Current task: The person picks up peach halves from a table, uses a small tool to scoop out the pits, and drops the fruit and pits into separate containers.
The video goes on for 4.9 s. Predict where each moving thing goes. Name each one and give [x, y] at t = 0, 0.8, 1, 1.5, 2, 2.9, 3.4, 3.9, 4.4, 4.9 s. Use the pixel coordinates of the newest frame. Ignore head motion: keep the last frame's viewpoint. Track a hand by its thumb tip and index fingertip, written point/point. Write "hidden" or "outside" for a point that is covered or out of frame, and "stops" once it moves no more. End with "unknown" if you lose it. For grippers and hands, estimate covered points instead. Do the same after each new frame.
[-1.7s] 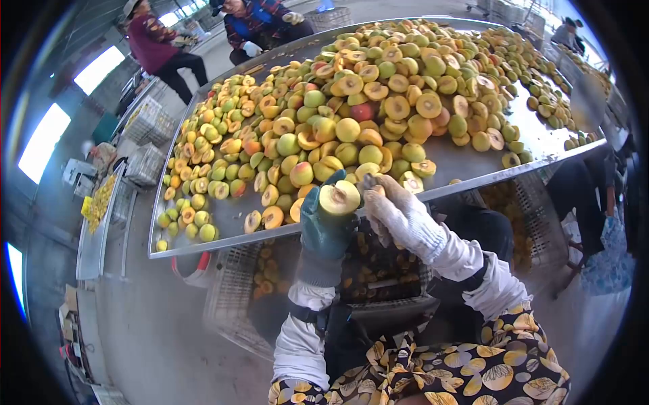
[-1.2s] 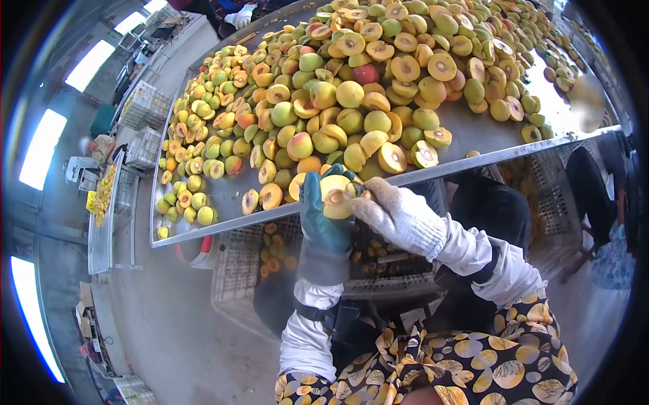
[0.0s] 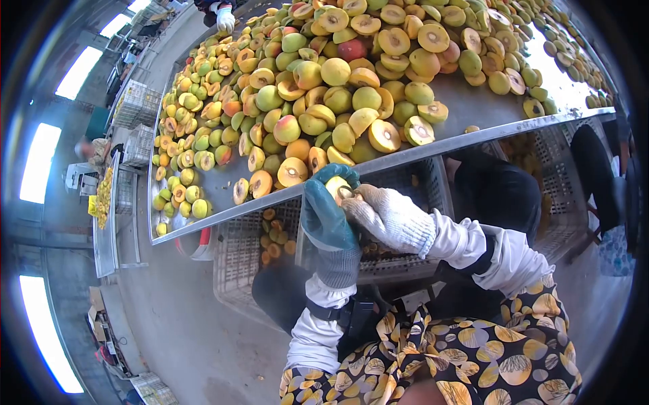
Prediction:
small wooden-handled pitting tool: [356, 196] [394, 231] [396, 229] [392, 239] [376, 244] [319, 209] [353, 189] [358, 192] [358, 196] [380, 220]
pale yellow-green peach half: [340, 190] [359, 194] [362, 195] [361, 201] [341, 199] hidden hidden hidden hidden hidden
orange peach half: [261, 183] [261, 183] [261, 183] [261, 183] [261, 183] [272, 194] [329, 188] [343, 188] [343, 190] [350, 190]
left hand: [308, 188]/[336, 169] [335, 185]/[369, 176] [339, 184]/[369, 179] [354, 193]/[368, 184] [309, 182]/[344, 181] [257, 185]/[257, 180] [307, 180]/[314, 162] [310, 177]/[338, 161] [304, 183]/[341, 166] [323, 186]/[348, 166]
right hand: [347, 204]/[358, 212] [364, 204]/[375, 238] [365, 206]/[374, 239] [358, 212]/[367, 240] [347, 231]/[358, 245] [324, 216]/[332, 230] [348, 203]/[364, 198] [350, 204]/[371, 200] [351, 206]/[364, 212] [356, 201]/[363, 217]

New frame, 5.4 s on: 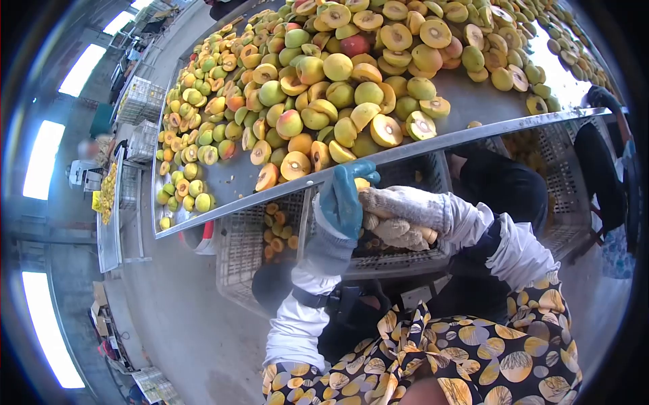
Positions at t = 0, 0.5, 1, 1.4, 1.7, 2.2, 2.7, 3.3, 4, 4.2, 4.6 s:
small wooden-handled pitting tool: [396, 221] [361, 208] [378, 207] [364, 172] [367, 177] [364, 191] [357, 200] [391, 226] [391, 210] [398, 209] [420, 168]
orange peach half: [361, 186] [344, 192] hidden hidden hidden hidden hidden hidden hidden hidden hidden
yellow-orange peach half: [295, 166] [295, 166] [295, 157] [315, 176] [339, 182] [334, 196] [339, 200] [355, 191] hidden hidden hidden
yellow peach half: [385, 131] [385, 131] [385, 131] [385, 131] [385, 131] [385, 131] [385, 131] [385, 131] [385, 131] [379, 130] [362, 129]
left hand: [340, 170]/[367, 170] [305, 172]/[348, 170] [301, 159]/[283, 158] [308, 168]/[312, 153] [338, 186]/[335, 162] [317, 188]/[321, 170] [312, 188]/[333, 169] [333, 182]/[357, 167] [361, 148]/[345, 159] [409, 120]/[383, 119] [369, 120]/[360, 109]
right hand: [364, 193]/[373, 227] [355, 230]/[364, 215] [370, 219]/[389, 210] [346, 193]/[352, 185] [355, 193]/[367, 172] [357, 208]/[370, 210] [351, 210]/[364, 209] [362, 197]/[373, 231] [390, 223]/[406, 210] [398, 227]/[412, 213] [408, 189]/[413, 180]

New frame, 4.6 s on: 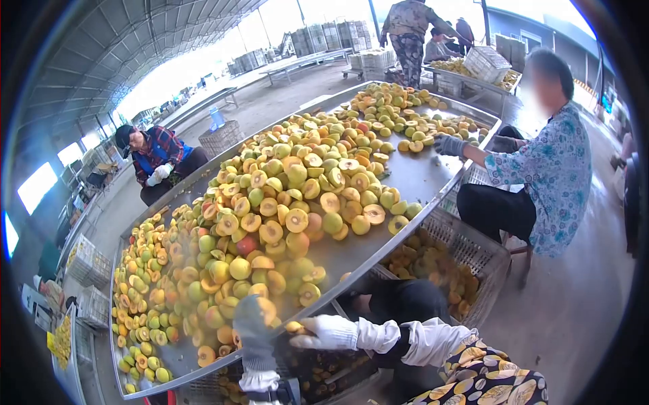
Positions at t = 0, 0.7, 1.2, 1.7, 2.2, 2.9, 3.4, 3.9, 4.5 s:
small wooden-handled pitting tool: [302, 328] [266, 351] [260, 354] [267, 354] [282, 356] [296, 359] hidden hidden [268, 348]
yellow peach half: [263, 311] [255, 353] [252, 356] [253, 356] [261, 344] [220, 367] hidden hidden hidden
orange peach half: [206, 355] [206, 355] [206, 355] [206, 355] [206, 355] [206, 355] [234, 346] [267, 332] [261, 344]
left hand: [263, 305]/[257, 298] [252, 348]/[241, 338] [234, 351]/[241, 340] [229, 357]/[241, 341] [259, 345]/[254, 335] [223, 333]/[223, 331] [249, 298]/[242, 297] [255, 336]/[250, 326] [231, 345]/[242, 329]
right hand: [296, 344]/[304, 336] [264, 359]/[278, 360] [259, 362]/[277, 367] [264, 361]/[277, 358] [265, 349]/[284, 367] [296, 370]/[306, 363] [299, 373]/[306, 366] [266, 328]/[273, 332] [265, 359]/[280, 349]

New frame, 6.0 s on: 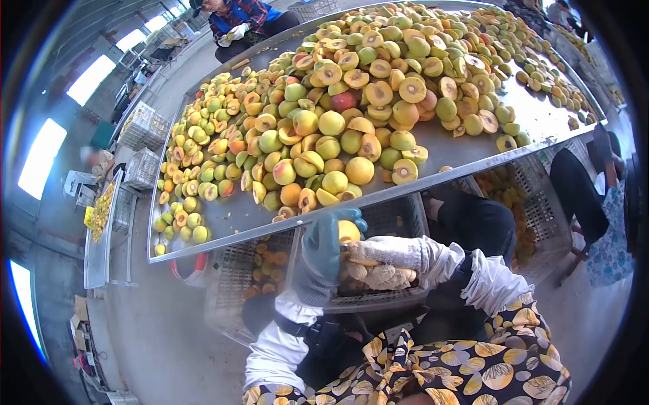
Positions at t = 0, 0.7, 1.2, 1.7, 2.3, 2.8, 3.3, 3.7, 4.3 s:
small wooden-handled pitting tool: [377, 264] [373, 250] [358, 213] [361, 215] [381, 242] [374, 253] [364, 259] [344, 218] [347, 223]
yellow peach half with reddish center: hidden hidden [337, 205] [347, 206] [355, 206] [347, 219] [227, 244] hidden hidden
yellow peach half: hidden hidden hidden hidden hidden hidden hidden [277, 196] [330, 221]
left hand: [332, 222]/[350, 216] [341, 126]/[338, 110] [311, 186]/[338, 180] [327, 198]/[341, 188] [339, 200]/[354, 193] [332, 210]/[352, 207] [283, 187]/[269, 175] [261, 188]/[278, 177] [300, 203]/[329, 193]
right hand: [353, 253]/[364, 281] [368, 259]/[381, 251] [354, 217]/[361, 229] [357, 223]/[369, 226] [365, 211]/[367, 245] [349, 227]/[359, 258] [360, 269]/[374, 263] [341, 224]/[351, 240] [341, 230]/[353, 235]

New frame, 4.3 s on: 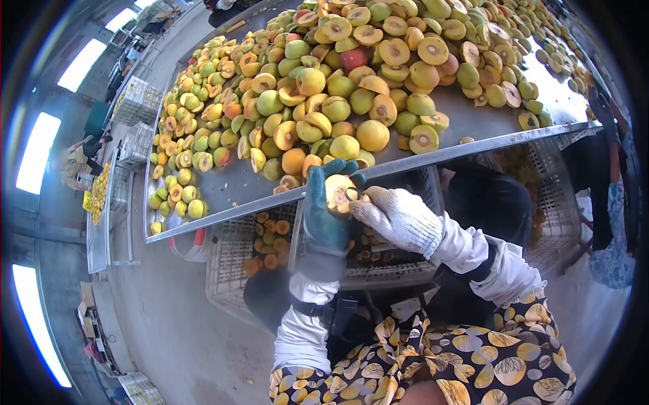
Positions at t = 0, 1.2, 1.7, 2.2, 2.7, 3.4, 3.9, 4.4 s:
small wooden-handled pitting tool: [362, 198] hidden hidden hidden [341, 209] [346, 203] [378, 239] [384, 232]
yellow peach half: [341, 194] [384, 184] [377, 204] [367, 230] [317, 208] [331, 190] [345, 194] [348, 191]
left hand: [305, 174]/[340, 162] [398, 182]/[383, 156] [538, 233]/[531, 197] [397, 235]/[387, 203] [284, 197]/[318, 175] [318, 187]/[331, 176] [320, 188]/[352, 180] [323, 185]/[353, 172]
right hand: [355, 207]/[367, 212] [377, 201]/[384, 204] [418, 183]/[429, 178] [393, 243]/[390, 242] [333, 227]/[355, 217] [339, 214]/[352, 229] [348, 206]/[359, 241] [354, 196]/[361, 236]

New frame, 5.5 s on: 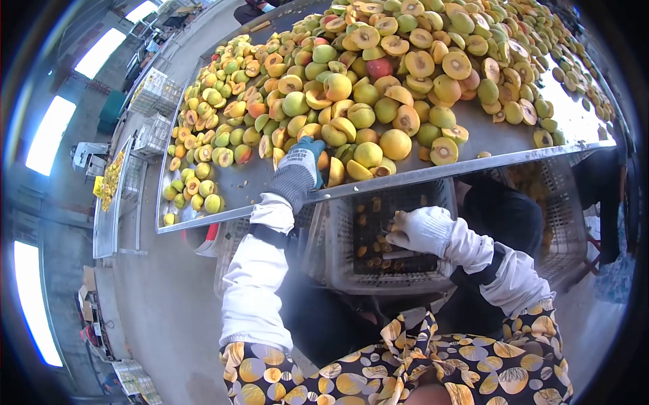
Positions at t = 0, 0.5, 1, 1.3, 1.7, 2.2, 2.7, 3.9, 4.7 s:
small wooden-handled pitting tool: [394, 227] [375, 202] [383, 200] [385, 205] [403, 235] [413, 237] [386, 227] [386, 195] [405, 227]
red-blushed orange peach half: [320, 160] [349, 192] [367, 200] [373, 197] [379, 199] [388, 197] hidden hidden hidden
orange peach half with brown center: [336, 171] [336, 171] [336, 171] [336, 171] [336, 171] [336, 171] [336, 171] [369, 194] [383, 191]
left hand: [318, 169]/[318, 147] [325, 180]/[346, 170] [337, 178]/[370, 180] [343, 184]/[373, 174] [352, 184]/[379, 178] [364, 176]/[393, 183] [285, 191]/[272, 189] [332, 178]/[366, 167] [366, 177]/[384, 172]
right hand: [391, 235]/[403, 226] [367, 214]/[379, 210] [375, 215]/[391, 208] [376, 217]/[388, 216] [384, 207]/[388, 237] [387, 210]/[393, 238] [382, 238]/[397, 229] [377, 209]/[398, 203] [384, 204]/[383, 223]

